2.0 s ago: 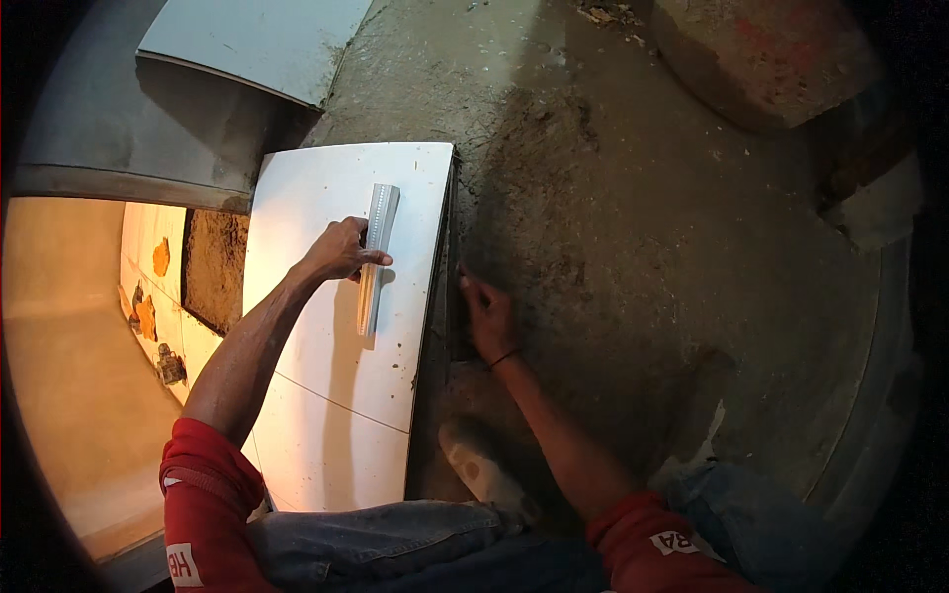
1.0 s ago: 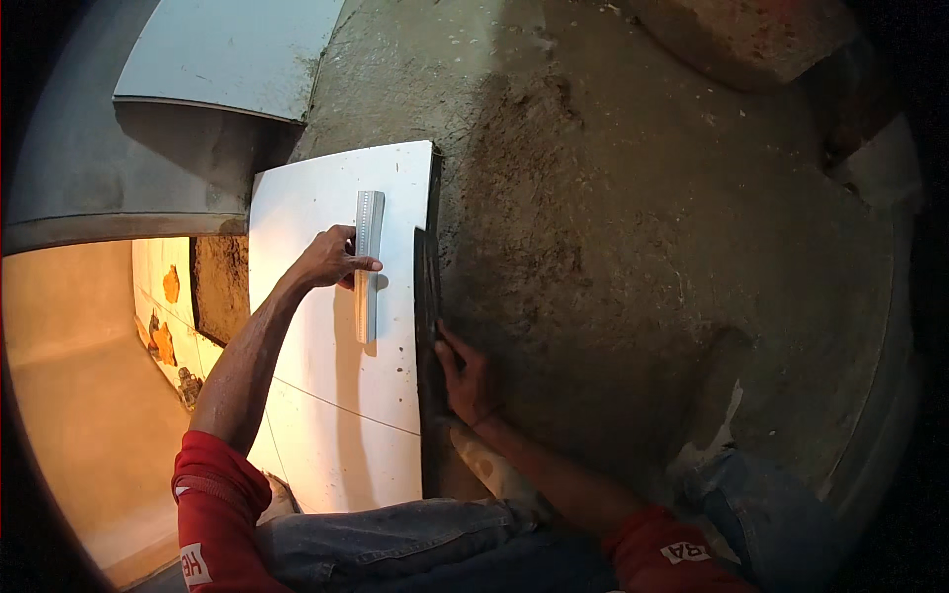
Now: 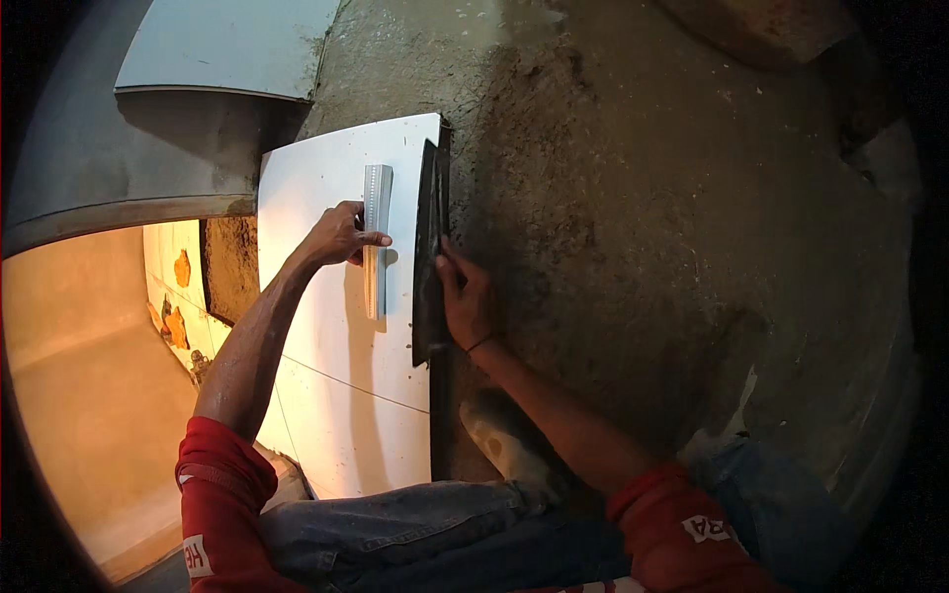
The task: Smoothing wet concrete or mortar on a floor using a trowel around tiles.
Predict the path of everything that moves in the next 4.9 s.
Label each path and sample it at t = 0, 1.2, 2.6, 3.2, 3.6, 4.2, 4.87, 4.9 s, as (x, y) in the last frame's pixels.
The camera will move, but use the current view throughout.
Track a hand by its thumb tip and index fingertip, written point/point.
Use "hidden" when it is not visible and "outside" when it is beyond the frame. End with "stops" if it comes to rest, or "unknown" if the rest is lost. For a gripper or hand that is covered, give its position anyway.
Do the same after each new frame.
long steel finishing trowel: (430, 249) (446, 239) (448, 233) (437, 229) (459, 243) (439, 246) (453, 218) (453, 218)
right hand: (443, 265)/(447, 248) (456, 253)/(458, 235) (457, 250)/(460, 231) (451, 242)/(451, 227) (469, 260)/(469, 242) (455, 260)/(456, 238) (465, 224)/(465, 210) (462, 224)/(462, 210)

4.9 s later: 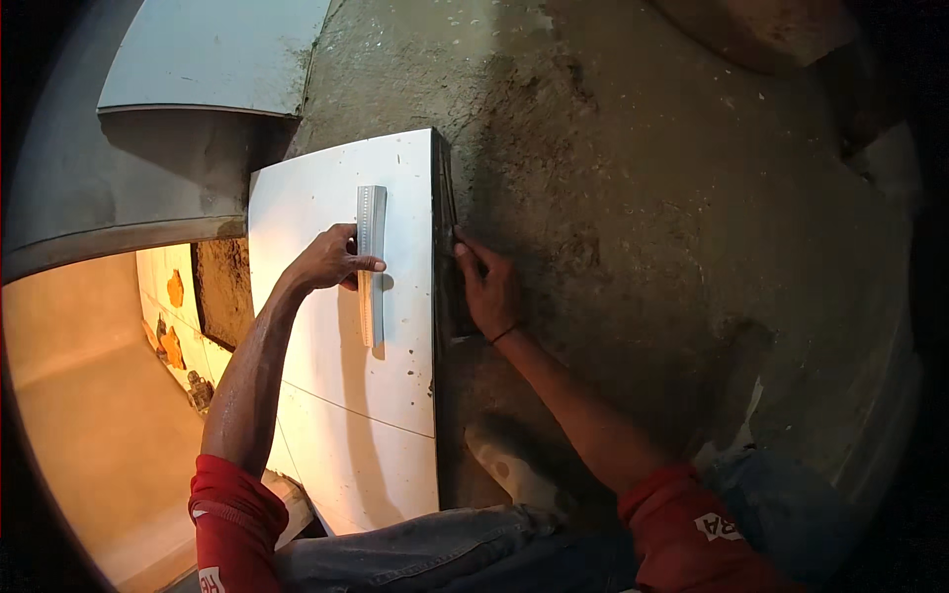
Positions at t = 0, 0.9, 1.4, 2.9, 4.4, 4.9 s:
long steel finishing trowel: (451, 240) (427, 299) (431, 286) (424, 291) (428, 332) (446, 298)
right hand: (461, 247)/(461, 231) (444, 316)/(442, 293) (444, 306)/(445, 285) (441, 312)/(441, 286) (443, 353)/(443, 331) (478, 327)/(479, 299)

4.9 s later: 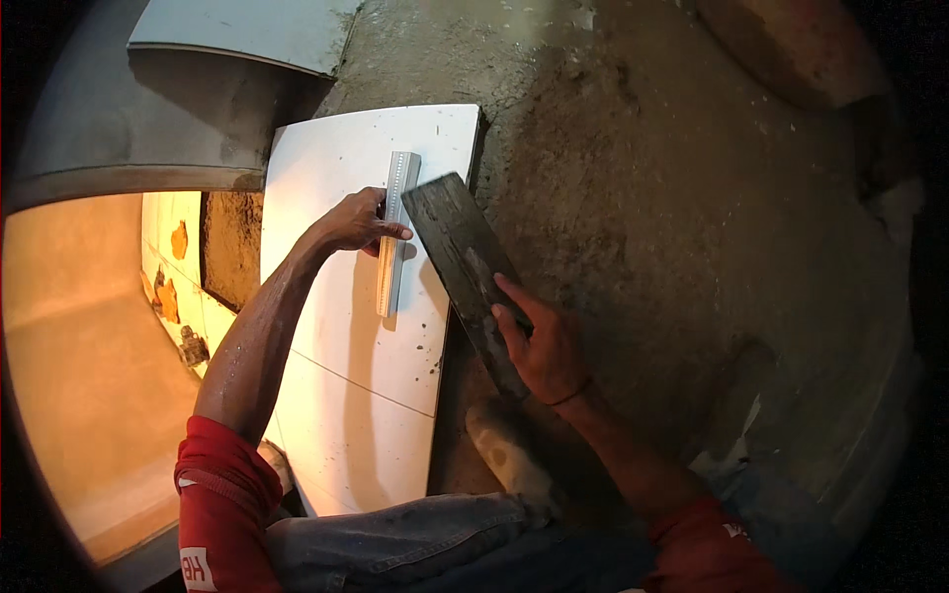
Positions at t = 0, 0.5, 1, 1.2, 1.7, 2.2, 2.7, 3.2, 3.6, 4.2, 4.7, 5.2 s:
long steel finishing trowel: (472, 274) (485, 28) (735, 76) (664, 136) (618, 46) (521, 34) (529, 107) (524, 120) (731, 112) (640, 85) (610, 79) (572, 131)
short silver metal channel bar: (394, 233) (404, 228) (416, 215) (412, 219) stops
right hand: (502, 307)/(504, 279) (525, 35)/(554, 2) (775, 81)/(806, 74) (705, 159)/(722, 141) (654, 61)/(665, 44) (587, 41)/(590, 33) (562, 81)/(564, 102) (560, 92)/(560, 115) (761, 116)/(746, 123) (672, 73)/(665, 96) (640, 59)/(634, 87) (604, 105)/(603, 136)

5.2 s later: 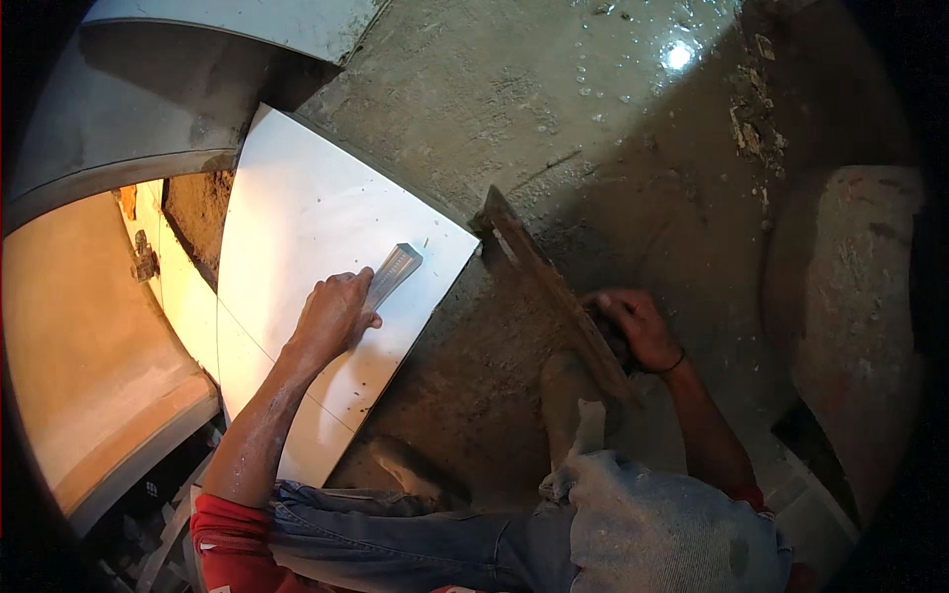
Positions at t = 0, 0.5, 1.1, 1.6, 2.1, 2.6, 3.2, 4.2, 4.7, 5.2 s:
long steel finishing trowel: (560, 294) (540, 292) (524, 291) (516, 271) (675, 211) (656, 123) (517, 119) (552, 296) (530, 281) (548, 273)
right hand: (604, 297)/(586, 308) (588, 294)/(575, 303) (575, 280)/(573, 298) (558, 262)/(555, 272) (719, 275)/(706, 267) (713, 181)/(686, 163) (562, 137)/(543, 177) (581, 293)/(568, 287) (561, 272)/(549, 267) (575, 266)/(556, 258)

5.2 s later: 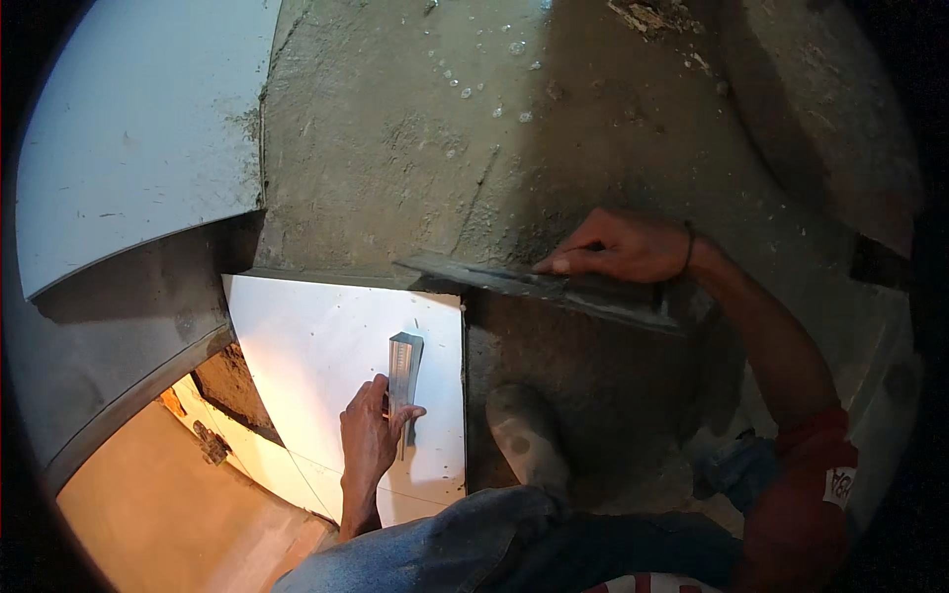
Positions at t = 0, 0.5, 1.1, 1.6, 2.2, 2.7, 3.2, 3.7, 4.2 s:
long steel finishing trowel: (537, 288) (595, 283) (574, 369) (504, 286) (465, 302) (488, 294) (518, 232) (491, 254) (435, 294)
right hand: (556, 267)/(539, 267) (614, 271)/(587, 265) (598, 351)/(582, 365) (529, 269)/(523, 274) (479, 289)/(472, 281) (516, 286)/(504, 280) (539, 209)/(528, 204) (511, 244)/(512, 251) (438, 275)/(459, 282)

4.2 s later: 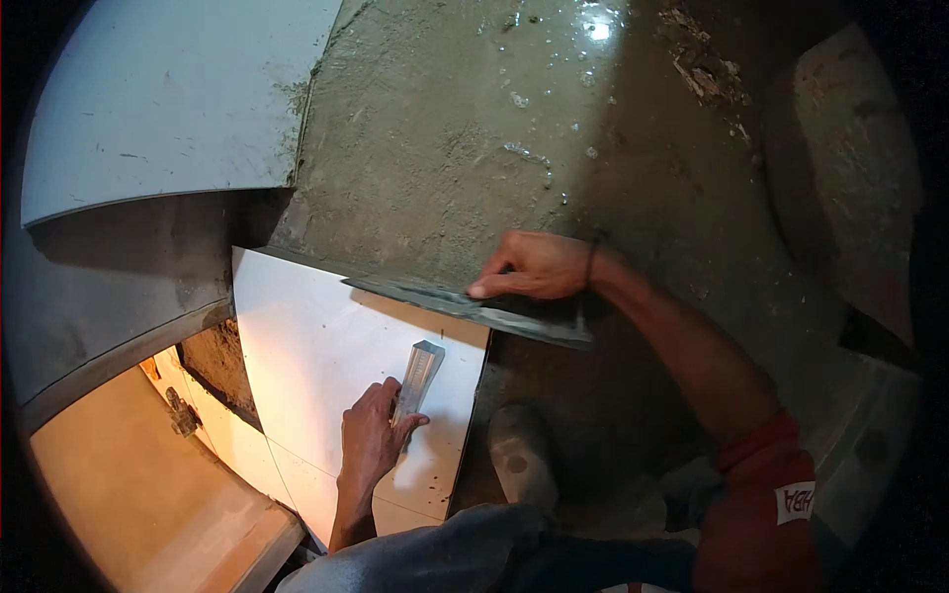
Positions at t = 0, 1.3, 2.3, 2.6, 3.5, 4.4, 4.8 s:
long steel finishing trowel: (467, 308) (560, 300) (620, 177) (616, 236) (486, 315) (436, 292) (557, 182)
right hand: (476, 291)/(489, 300) (584, 290)/(572, 282) (644, 172)/(639, 176) (660, 235)/(649, 230) (503, 299)/(505, 301) (438, 271)/(459, 273) (574, 174)/(565, 188)

